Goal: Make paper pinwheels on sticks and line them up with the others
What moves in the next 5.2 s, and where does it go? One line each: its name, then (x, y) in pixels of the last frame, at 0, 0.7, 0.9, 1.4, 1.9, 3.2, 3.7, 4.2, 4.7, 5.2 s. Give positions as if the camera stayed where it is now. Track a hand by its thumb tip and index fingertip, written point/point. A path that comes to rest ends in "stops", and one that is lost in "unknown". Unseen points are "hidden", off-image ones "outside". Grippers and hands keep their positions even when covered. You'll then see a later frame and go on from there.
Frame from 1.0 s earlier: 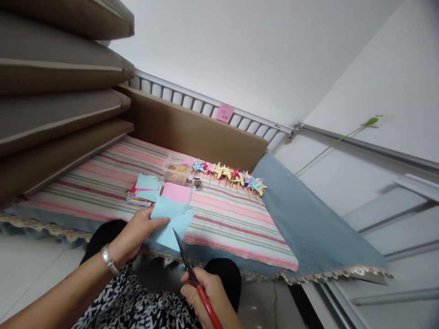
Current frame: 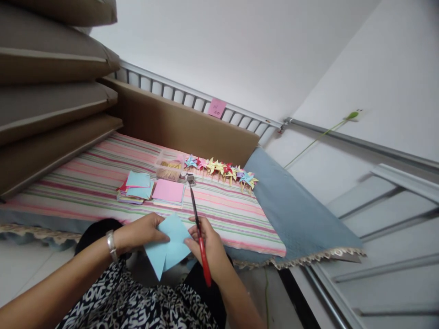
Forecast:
light blue paper square (pinwheel): (169, 243) (165, 219) (157, 213) (159, 214) (161, 218) (162, 219) (164, 230) (169, 229) (170, 223) (156, 216)
red-handled scissors: (200, 238) (192, 235) (190, 263) (188, 270) (188, 270) (187, 269) (213, 248) (196, 222) (195, 228) (194, 255)
left hand: (171, 240)/(174, 239) (168, 216)/(170, 214) (159, 211)/(159, 210) (160, 212)/(161, 210) (164, 215)/(165, 212) (165, 216)/(164, 212) (163, 228)/(166, 226) (167, 219)/(169, 225) (169, 220)/(173, 216) (158, 214)/(160, 211)
right hand: (188, 241)/(190, 220) (179, 237)/(183, 221) (177, 267)/(176, 253) (174, 276)/(173, 271) (175, 275)/(173, 271) (175, 276)/(174, 271) (201, 251)/(200, 234) (184, 227)/(187, 212) (183, 225)/(189, 213) (180, 256)/(179, 245)

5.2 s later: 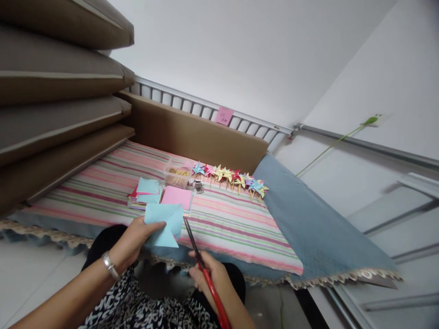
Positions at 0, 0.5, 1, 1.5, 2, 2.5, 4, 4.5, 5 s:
light blue paper square (pinwheel): (165, 224) (167, 224) (168, 225) (168, 225) (163, 222) (158, 216) (181, 192) (187, 183) (177, 177)
red-handled scissors: (203, 268) (198, 281) (198, 280) (198, 278) (212, 278) (217, 253) (214, 204) stops
left hand: (167, 222)/(169, 219) (168, 223)/(169, 222) (169, 223)/(170, 221) (171, 223)/(172, 220) (165, 220)/(167, 218) (162, 214)/(162, 213) (181, 192)/(182, 195) (182, 180)/(184, 182) (179, 178)/(180, 178)
right hand: (189, 268)/(187, 255) (186, 289)/(183, 282) (183, 285)/(181, 280) (184, 287)/(182, 282) (206, 290)/(200, 268) (215, 258)/(213, 241) (192, 187)/(192, 184) (196, 184)/(195, 187) (202, 189)/(201, 192)

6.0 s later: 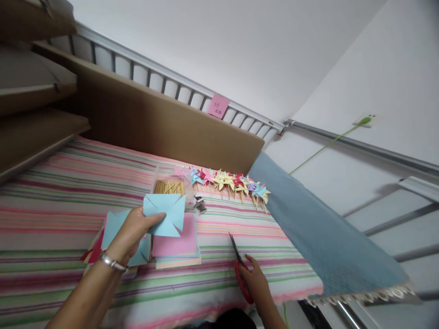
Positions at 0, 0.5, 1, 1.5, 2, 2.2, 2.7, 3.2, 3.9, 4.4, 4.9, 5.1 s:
light blue paper square (pinwheel): (165, 214) (167, 219) (170, 223) (173, 225) (172, 225) (172, 224) (168, 220) (163, 217) (175, 222) (175, 220) (193, 219) (198, 219)
red-handled scissors: (240, 263) (206, 290) (196, 290) (196, 286) (196, 285) (196, 285) (202, 291) (238, 251) stops
left hand: (169, 213)/(167, 209) (169, 220)/(167, 212) (171, 223)/(170, 214) (175, 224)/(174, 219) (174, 225)/(174, 219) (174, 225)/(173, 219) (172, 221)/(170, 214) (166, 218)/(166, 214) (176, 220)/(180, 216) (177, 221)/(185, 216) (181, 221)/(179, 203) (181, 219)/(187, 224)
right hand: (241, 262)/(244, 255) (198, 303)/(192, 285) (185, 299)/(183, 298) (183, 294)/(181, 291) (183, 294)/(181, 292) (182, 294)/(181, 292) (204, 311)/(191, 298) (242, 258)/(239, 245) (210, 234)/(209, 223) (207, 243)/(209, 221) (207, 228)/(198, 226) (217, 236)/(205, 231)

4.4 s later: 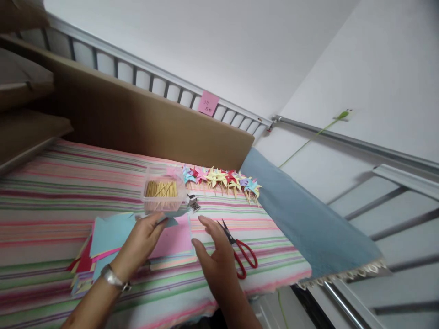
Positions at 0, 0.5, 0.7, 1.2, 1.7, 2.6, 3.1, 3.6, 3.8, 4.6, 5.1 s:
light blue paper square (pinwheel): (167, 220) (185, 217) (190, 216) (177, 227) (175, 224) (176, 224) (176, 223) (177, 223) (176, 224) (181, 232) (174, 227)
left hand: (168, 221)/(177, 215) (173, 221)/(170, 202) (172, 218)/(179, 222) (181, 224)/(180, 223) (177, 221)/(176, 219) (180, 224)/(178, 225) (179, 224)/(177, 228) (183, 226)/(183, 219) (181, 226)/(180, 222) (181, 230)/(181, 230) (175, 225)/(177, 225)
right hand: (199, 239)/(200, 218) (199, 225)/(190, 224) (209, 232)/(197, 228) (192, 247)/(177, 245) (186, 246)/(177, 240) (181, 231)/(180, 235) (182, 227)/(182, 232) (183, 228)/(183, 232) (182, 229)/(182, 233) (186, 230)/(189, 210) (192, 233)/(196, 212)

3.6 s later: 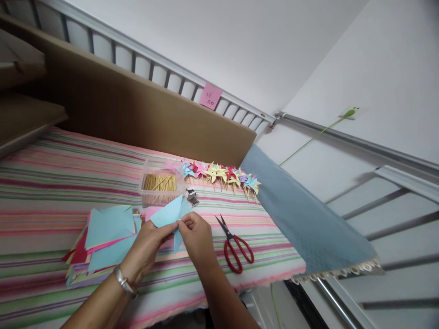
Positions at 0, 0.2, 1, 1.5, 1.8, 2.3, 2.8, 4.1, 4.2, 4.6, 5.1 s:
light blue paper square (pinwheel): (175, 218) (174, 219) (179, 226) (172, 221) (168, 221) (175, 223) (175, 226) (183, 244) (183, 244) (187, 237) (179, 229)
left hand: (181, 221)/(181, 214) (179, 221)/(178, 216) (179, 225)/(179, 224) (173, 220)/(175, 219) (169, 218)/(172, 218) (177, 225)/(175, 226) (179, 230)/(179, 231) (175, 250)/(173, 252) (176, 251)/(174, 253) (180, 232)/(179, 224) (181, 224)/(181, 225)
right hand: (181, 222)/(181, 226) (180, 224)/(180, 228) (184, 225)/(187, 204) (190, 228)/(195, 207) (193, 247)/(181, 240) (182, 237)/(177, 236) (181, 233)/(179, 233) (184, 247)/(180, 214) (183, 249)/(179, 215) (186, 239)/(187, 209) (181, 225)/(188, 205)

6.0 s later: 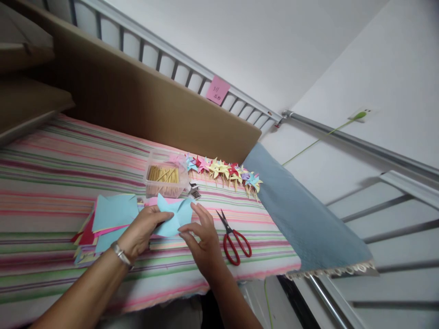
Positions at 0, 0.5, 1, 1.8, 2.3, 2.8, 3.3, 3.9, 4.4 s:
light blue paper square (pinwheel): (174, 217) (175, 220) (175, 222) (181, 233) (187, 228) (181, 221) (172, 216) (174, 220) (177, 225)
left hand: (177, 213)/(172, 218) (182, 218)/(174, 224) (183, 220)/(175, 226) (179, 235)/(182, 237) (183, 221)/(181, 208) (185, 216)/(187, 213) (174, 213)/(171, 216) (178, 218)/(174, 222) (183, 223)/(183, 225)
right hand: (184, 231)/(179, 232) (183, 223)/(181, 225) (184, 223)/(183, 225) (187, 236)/(179, 208) (190, 228)/(189, 204) (183, 219)/(189, 201) (194, 233)/(191, 218) (186, 233)/(181, 232) (186, 229)/(182, 230)

